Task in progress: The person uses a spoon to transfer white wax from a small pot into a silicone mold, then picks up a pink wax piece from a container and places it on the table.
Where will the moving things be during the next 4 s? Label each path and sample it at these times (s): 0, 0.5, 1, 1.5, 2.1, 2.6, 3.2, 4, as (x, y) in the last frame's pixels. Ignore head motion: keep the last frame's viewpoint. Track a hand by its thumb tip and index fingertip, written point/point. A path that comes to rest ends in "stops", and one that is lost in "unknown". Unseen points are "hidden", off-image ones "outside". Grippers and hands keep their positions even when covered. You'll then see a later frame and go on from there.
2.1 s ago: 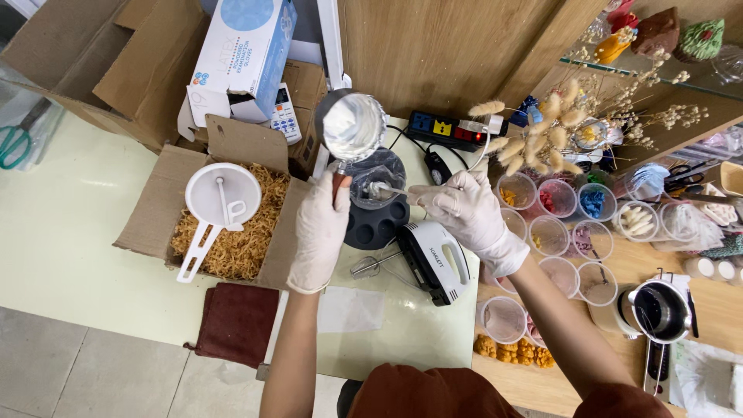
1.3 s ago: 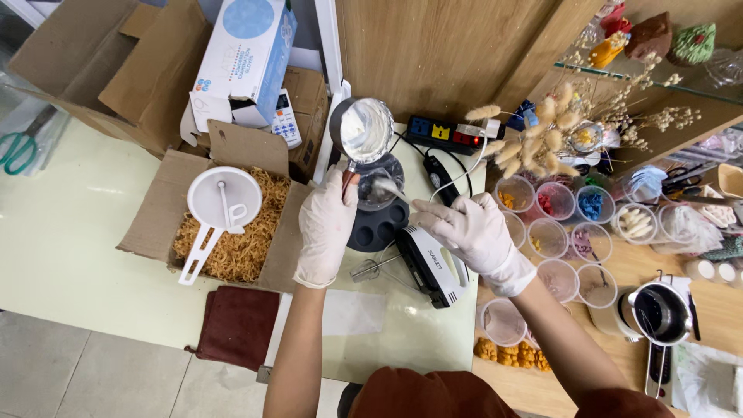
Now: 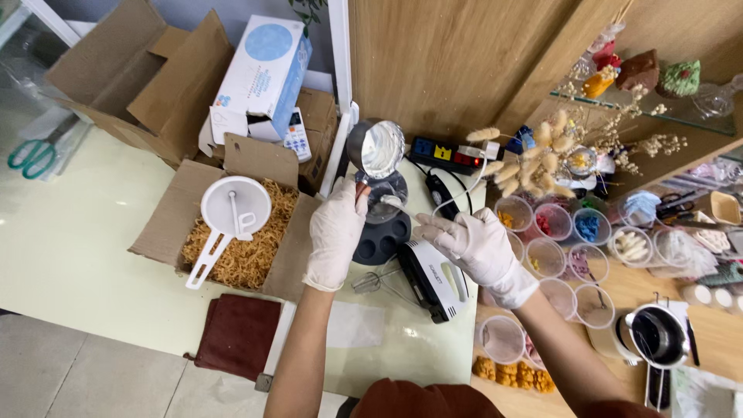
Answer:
right hand: (437, 241)/(418, 230) (440, 241)/(423, 228) (441, 240)/(428, 226) (441, 247)/(425, 231) (443, 246)/(430, 233) (440, 244)/(433, 235) (440, 244)/(431, 235) (450, 229)/(447, 224)

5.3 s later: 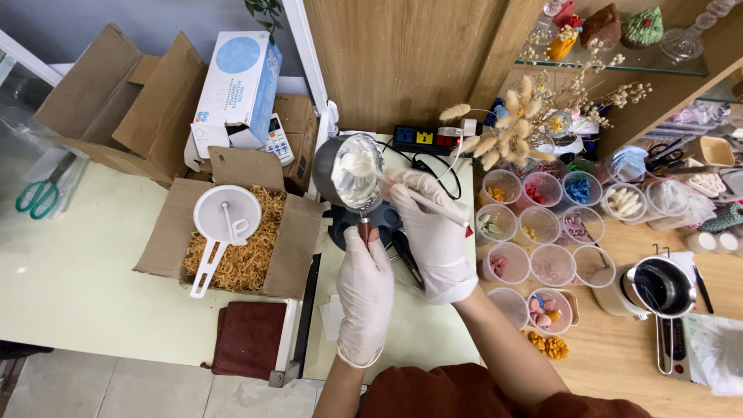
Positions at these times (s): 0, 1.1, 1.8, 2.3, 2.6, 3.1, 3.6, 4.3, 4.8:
small metal pot with wooden handle: (352, 173) (369, 176) (366, 180) (375, 191) (374, 191) (368, 205) (371, 214) (364, 202) (347, 193)
long white plastic spoon: (412, 194) (437, 191) (430, 194) (427, 190) (427, 194) (413, 226) (423, 261) (416, 221) (404, 216)
left hand: (374, 236)/(365, 233) (386, 237)/(379, 239) (372, 249)/(369, 246) (375, 252)/(373, 252) (369, 248)/(370, 249) (350, 260)/(348, 254) (344, 267)/(334, 264) (354, 256)/(339, 264) (348, 249)/(336, 255)
right hand: (395, 188)/(401, 179) (419, 181)/(421, 174) (411, 187)/(417, 180) (405, 184)/(407, 172) (408, 183)/(407, 172) (399, 229)/(364, 213) (415, 251)/(391, 246) (411, 224)/(390, 204) (387, 216)/(379, 210)

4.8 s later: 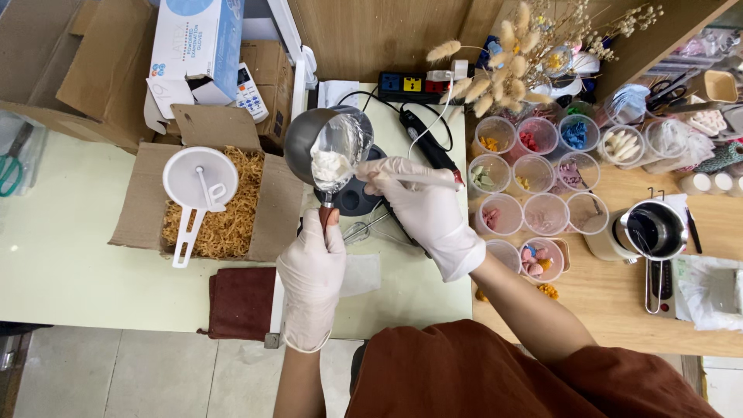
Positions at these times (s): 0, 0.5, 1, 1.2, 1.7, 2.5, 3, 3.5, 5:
small metal pot with wooden handle: (329, 152) (321, 154) (313, 149) (315, 149) (323, 149) (288, 81) (305, 66) (312, 71) (315, 68)
long white plastic spoon: (392, 175) (381, 168) (369, 168) (372, 172) (383, 164) (384, 157) (384, 156) (389, 158) (380, 172)
left hand: (334, 214)/(322, 221) (331, 214)/(323, 218) (326, 214)/(324, 214) (328, 213)/(325, 215) (332, 213)/(330, 215) (304, 138)/(297, 129) (318, 124)/(321, 115) stops
right hand: (374, 176)/(364, 169) (368, 165)/(357, 161) (359, 164)/(357, 152) (357, 170)/(353, 155) (369, 161)/(361, 149) (380, 165)/(375, 149) (394, 172)/(389, 158) (400, 164)/(397, 153) (395, 186)/(376, 174)

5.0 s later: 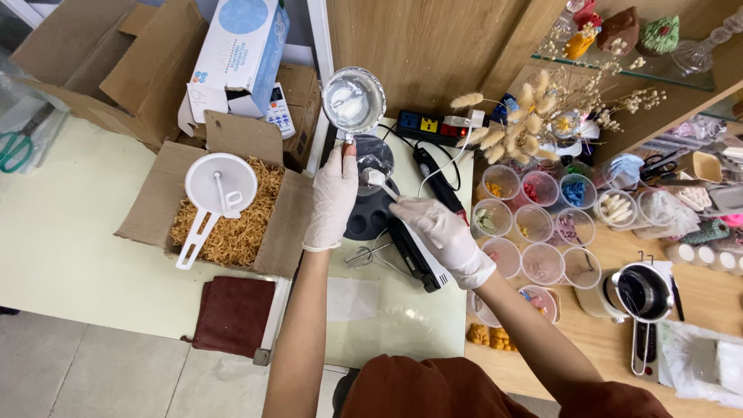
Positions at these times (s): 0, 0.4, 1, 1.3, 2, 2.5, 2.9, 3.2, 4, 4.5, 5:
small metal pot with wooden handle: (353, 102) (347, 106) (373, 141) (377, 145) (380, 152) (389, 155) (388, 157) (383, 156) (382, 161) stops
long white plastic spoon: (402, 206) (451, 168) (434, 170) (432, 181) (446, 175) (446, 184) (453, 185) (446, 189) (437, 192) (436, 191) (445, 189)
left hand: (352, 150)/(349, 147) (349, 155)/(352, 149) (378, 199)/(370, 184) (380, 204)/(372, 187) (379, 208)/(379, 193) (385, 209)/(379, 193) (386, 210)/(380, 198) (381, 212)/(377, 196) (386, 215)/(388, 214) stops
right hand: (414, 220)/(398, 207) (478, 169)/(466, 161) (428, 185)/(439, 173) (427, 191)/(431, 181) (449, 182)/(455, 173) (450, 190)/(447, 178) (452, 189)/(455, 180) (447, 194)/(446, 185) (442, 192)/(433, 186) (436, 199)/(439, 188) (440, 201)/(443, 193)

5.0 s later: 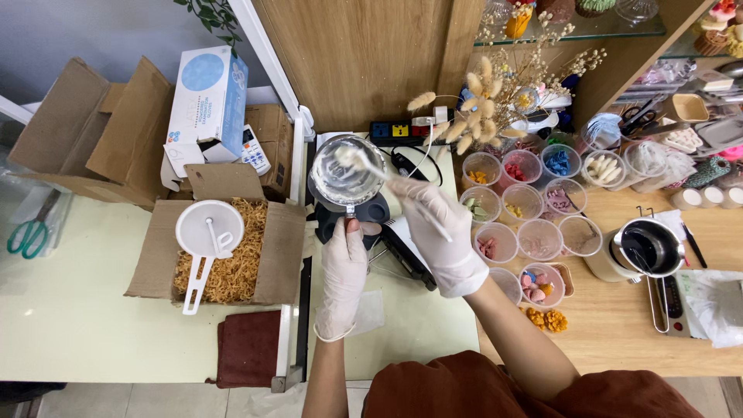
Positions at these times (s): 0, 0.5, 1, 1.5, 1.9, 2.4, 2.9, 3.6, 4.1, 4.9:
small metal pot with wooden handle: (347, 173) (350, 180) (363, 183) (364, 186) (365, 194) (365, 200) (353, 198) (353, 204) (351, 211) (277, 179)
long white plastic spoon: (397, 188) (404, 193) (395, 198) (401, 187) (389, 229) (401, 217) (406, 185) (407, 205) (397, 219) (408, 196)
left hand: (355, 224)/(357, 224) (348, 229)/(368, 247) (358, 235)/(361, 248) (353, 234)/(357, 246) (353, 242)/(355, 243) (352, 252)/(350, 248) (343, 251)/(342, 247) (348, 253)/(338, 250) (351, 258)/(346, 248) (311, 217)/(311, 218)
right hand: (396, 200)/(395, 192) (404, 209)/(395, 196) (405, 213)/(374, 195) (402, 200)/(385, 184) (401, 239)/(386, 233) (408, 224)/(387, 205) (402, 202)/(399, 195) (421, 227)/(404, 209) (405, 217)/(402, 218) (418, 196)/(413, 194)

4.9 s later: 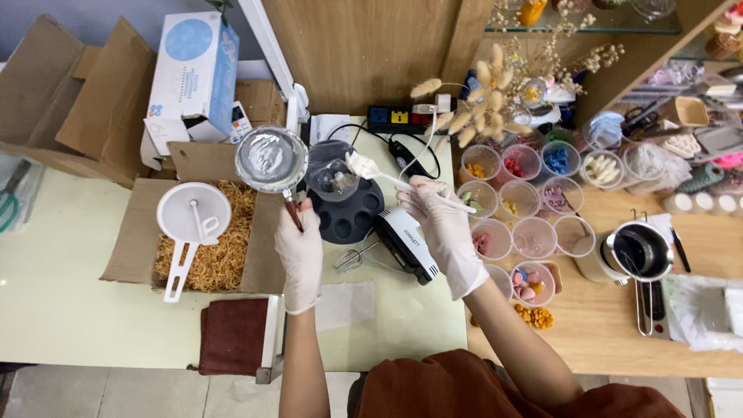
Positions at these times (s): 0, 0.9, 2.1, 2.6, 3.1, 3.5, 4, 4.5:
small metal pot with wooden handle: (272, 161) (278, 94) (285, 94) stops
long white plastic spoon: (410, 187) (377, 194) (380, 183) (374, 183) (376, 183) (378, 186) (379, 183) (377, 178)
left hand: (306, 204)/(306, 205) (317, 143)/(308, 151) (321, 143)/(310, 153) stops
right hand: (420, 188)/(415, 185) (392, 210)/(379, 194) (411, 200)/(383, 179) stops

